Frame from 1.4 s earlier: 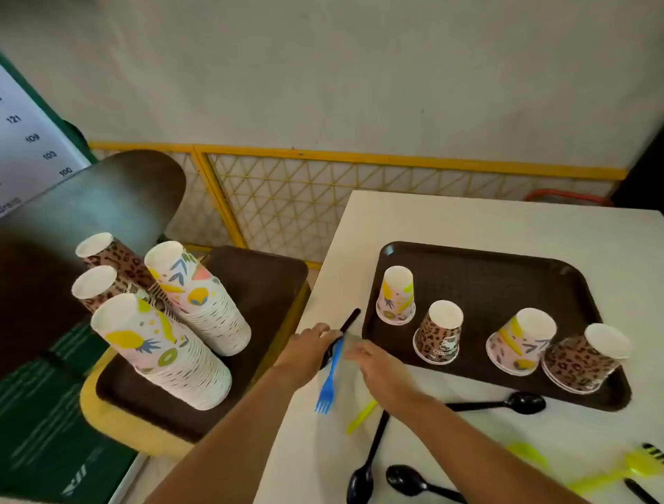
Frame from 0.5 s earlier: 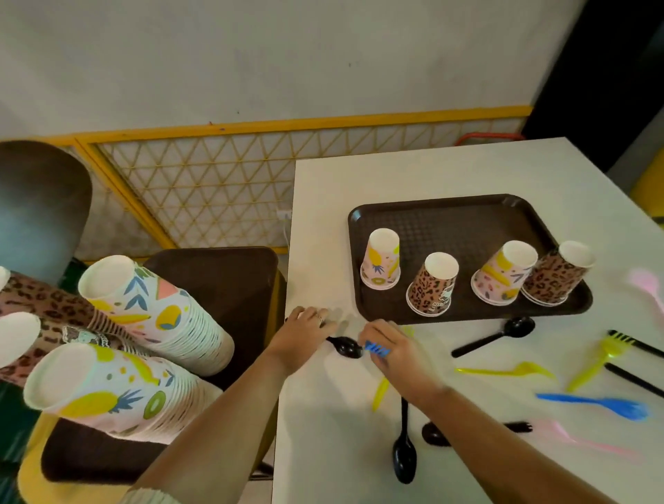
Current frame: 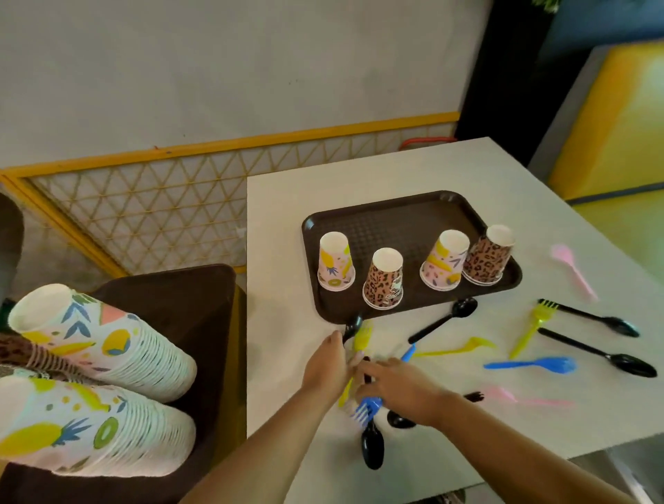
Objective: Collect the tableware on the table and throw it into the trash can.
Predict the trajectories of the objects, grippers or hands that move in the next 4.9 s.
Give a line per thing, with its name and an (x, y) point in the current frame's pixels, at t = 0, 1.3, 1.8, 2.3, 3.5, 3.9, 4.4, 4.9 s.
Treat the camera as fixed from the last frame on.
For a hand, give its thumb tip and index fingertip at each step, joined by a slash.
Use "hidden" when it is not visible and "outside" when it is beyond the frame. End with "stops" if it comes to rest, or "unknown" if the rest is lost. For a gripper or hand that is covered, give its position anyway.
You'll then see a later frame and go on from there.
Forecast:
blue plastic fork: (371, 405) (422, 425) (492, 389) (536, 402) (507, 416) (498, 471) (555, 424) (650, 380)
yellow plastic fork: (359, 345) (463, 314) (472, 323) (482, 337) (489, 320) (509, 339) (535, 319) (601, 366)
black plastic spoon: (371, 436) (407, 443) (474, 397) (511, 384) (482, 394) (471, 449) (548, 385) hidden
black plastic spoon: (407, 419) (397, 425) (463, 372) (503, 369) (469, 381) (457, 436) (538, 366) outside
black plastic spoon: (444, 319) (444, 319) (451, 311) (457, 327) (452, 307) (473, 319) (488, 301) (551, 352)
yellow plastic fork: (456, 349) (456, 349) (456, 349) (456, 349) (456, 349) (446, 475) (506, 399) (630, 357)
pink plastic fork: (524, 399) (524, 399) (524, 399) (491, 402) (467, 403) (465, 455) (523, 396) (621, 341)
left hand: (358, 349)/(342, 343) (454, 341)/(428, 303) (424, 324)/(424, 312) (427, 323)/(430, 310) (447, 323)/(441, 307) (470, 333)/(459, 320) (493, 320)/(486, 312) (543, 363)/(533, 343)
right hand: (395, 412)/(362, 404) (434, 424)/(417, 409) (483, 400)/(485, 376) (521, 403)/(517, 380) (495, 396)/(490, 389) (497, 464)/(475, 434) (557, 417)/(558, 396) (650, 394)/(633, 375)

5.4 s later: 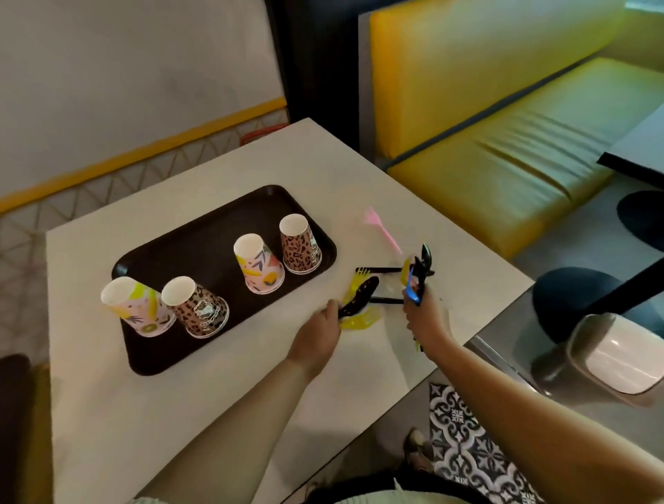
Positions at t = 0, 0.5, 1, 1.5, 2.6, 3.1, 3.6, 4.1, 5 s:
blue plastic fork: (412, 292) (363, 274) hidden hidden hidden hidden hidden hidden hidden
yellow plastic fork: (358, 321) (325, 275) hidden hidden hidden hidden hidden hidden hidden
black plastic spoon: (425, 263) (369, 254) hidden hidden hidden hidden hidden hidden hidden
black plastic spoon: (359, 297) (316, 274) hidden hidden hidden hidden hidden hidden hidden
yellow plastic fork: (407, 272) (352, 262) hidden hidden hidden hidden hidden hidden hidden
blue plastic fork: (347, 304) (331, 271) (319, 269) (304, 259) (281, 257) (299, 251) (331, 232) (336, 219) (341, 201)
yellow plastic fork: (357, 281) (357, 281) (357, 281) (357, 281) (347, 280) (416, 281) (451, 269) (436, 250) (411, 226)
black plastic spoon: (390, 300) (390, 300) (390, 300) (390, 300) (390, 300) (400, 300) (438, 278) (433, 249) (418, 219)
black plastic spoon: (386, 270) (386, 270) (386, 270) (386, 270) (386, 270) (386, 270) (386, 270) (387, 267) (416, 228)
left hand: (332, 318)/(335, 308) (354, 279)/(345, 293) (345, 278)/(340, 274) (321, 277)/(318, 272) (296, 289)/(287, 287) (314, 298)/(303, 279) (346, 284)/(332, 264) (348, 268)/(337, 251) (353, 236)/(349, 242)
right hand: (407, 299)/(403, 290) (354, 289)/(350, 290) (330, 283)/(323, 305) (300, 290)/(297, 304) (342, 313)/(341, 285) (399, 296)/(410, 297) (436, 292)/(444, 291) (396, 262)/(439, 261) (425, 238)/(429, 238)

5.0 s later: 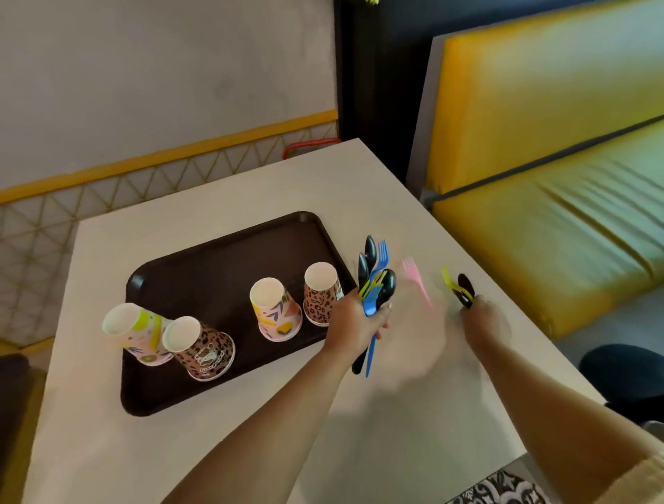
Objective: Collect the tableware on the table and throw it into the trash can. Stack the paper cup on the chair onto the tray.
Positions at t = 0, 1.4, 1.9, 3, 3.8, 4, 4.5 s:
blue plastic fork: (380, 263) (534, 363) outside outside hidden hidden hidden
yellow plastic fork: (453, 284) (607, 399) outside outside hidden hidden hidden
black plastic spoon: (466, 288) (640, 443) outside hidden hidden hidden hidden
black plastic spoon: (462, 297) (609, 442) outside hidden hidden hidden hidden
pink plastic fork: (417, 281) (586, 415) outside outside hidden hidden hidden
left hand: (387, 302)/(381, 309) (543, 436)/(524, 411) outside outside outside outside outside/(647, 364)
right hand: (470, 309)/(475, 308) (582, 434)/(575, 434) outside outside outside outside outside

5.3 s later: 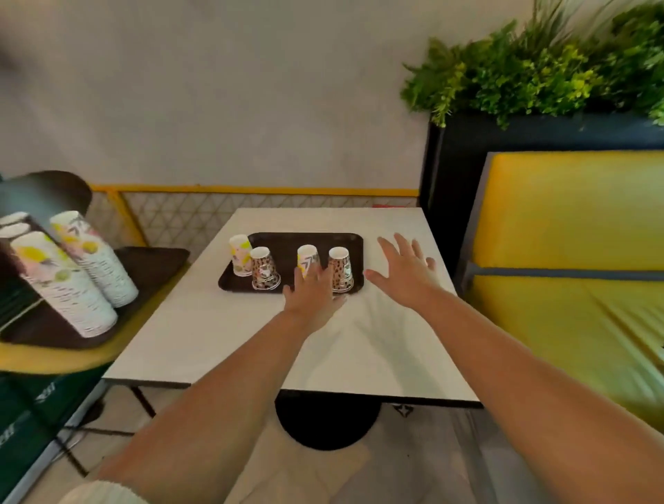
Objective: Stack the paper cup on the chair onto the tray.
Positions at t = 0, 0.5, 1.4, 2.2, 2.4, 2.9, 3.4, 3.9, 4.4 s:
stack of pink fruit-print paper cups: (64, 286) (64, 286) (64, 286) (57, 281) (63, 278) (90, 281) (90, 278) (140, 245) (195, 239)
pink pineapple-print paper cup: (44, 260) (44, 260) hidden (44, 256) (56, 258) (89, 263) (89, 259) (132, 217) (190, 211)
left hand: (342, 292)/(324, 262) (204, 263)/(189, 239) (80, 248)/(28, 219) (73, 277)/(45, 255) (84, 284)/(55, 264) (102, 308)/(83, 288) (104, 310)/(85, 286) (150, 285)/(147, 262) (207, 277)/(198, 255)
right hand: (363, 265)/(378, 231) (210, 233)/(229, 202) (78, 226)/(85, 196) (16, 253)/(18, 236) (23, 251)/(30, 235) (51, 251)/(57, 232) (46, 244)/(59, 226) (92, 219)/(113, 196) (164, 198)/(178, 183)

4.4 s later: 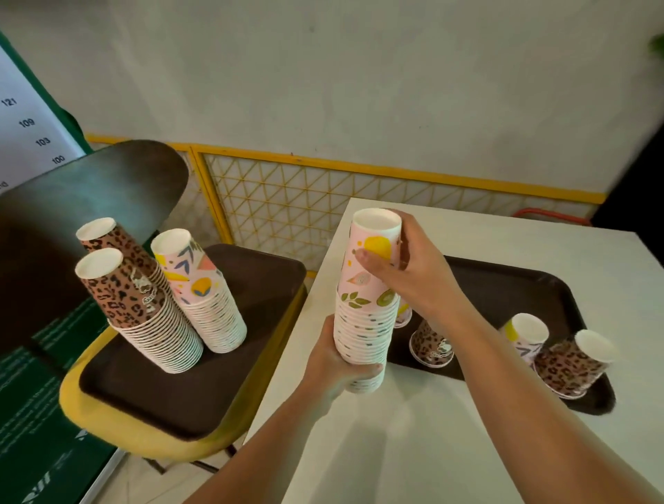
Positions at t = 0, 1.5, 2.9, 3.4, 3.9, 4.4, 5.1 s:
stack of pink fruit-print paper cups: (367, 301) (365, 307) (370, 290) (372, 318) (361, 297) (368, 296) (371, 320)
pink pineapple-print paper cup: (371, 257) (377, 212) hidden hidden (396, 292) hidden hidden
pink banana-print paper cup: hidden hidden (376, 253) (391, 233) (422, 234) (401, 288) hidden
pink fruit-and-leaf-print paper cup: hidden hidden hidden hidden (364, 276) (372, 274) (383, 256)
left hand: (385, 372)/(356, 317) (382, 348)/(357, 303) (388, 346)/(363, 302) (390, 350)/(365, 304) (381, 346)/(354, 304) (388, 345)/(361, 301) (391, 348)/(366, 306)
right hand: (355, 250)/(371, 213) (375, 199)/(390, 177) (359, 249)/(377, 219) (384, 218)/(400, 197) (420, 215)/(444, 204) (397, 231)/(414, 215) (376, 242)/(393, 217)

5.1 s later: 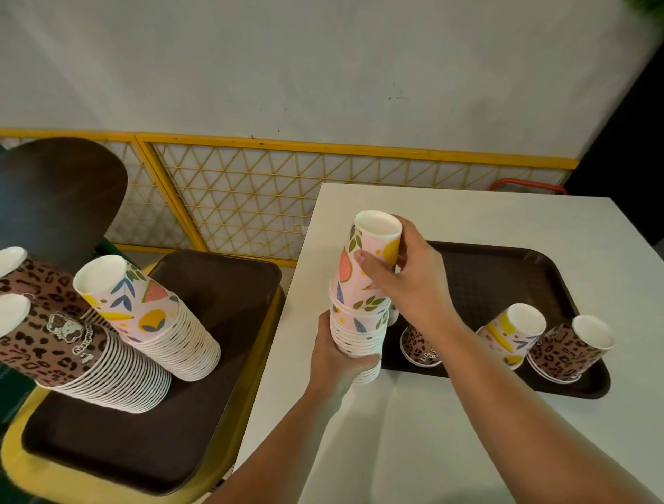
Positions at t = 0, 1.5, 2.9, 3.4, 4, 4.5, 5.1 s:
stack of pink fruit-print paper cups: (359, 330) (359, 303) (359, 300) (360, 298) (362, 300) (359, 328) (352, 314)
pink fruit-and-leaf-print paper cup: (367, 262) (395, 316) stops
pink watermelon-print paper cup: hidden (360, 274) (361, 272) (362, 268) (364, 271) (365, 261) (412, 199)
left hand: (384, 362)/(352, 316) (382, 358)/(350, 312) (385, 357)/(351, 309) (385, 356)/(351, 307) (389, 335)/(352, 291) (387, 340)/(352, 292) (375, 342)/(342, 300)
right hand: (358, 250)/(375, 219) (345, 260)/(361, 230) (347, 253)/(361, 222) (342, 251)/(360, 216) (344, 268)/(363, 232) (352, 258)/(367, 225) (406, 184)/(420, 171)

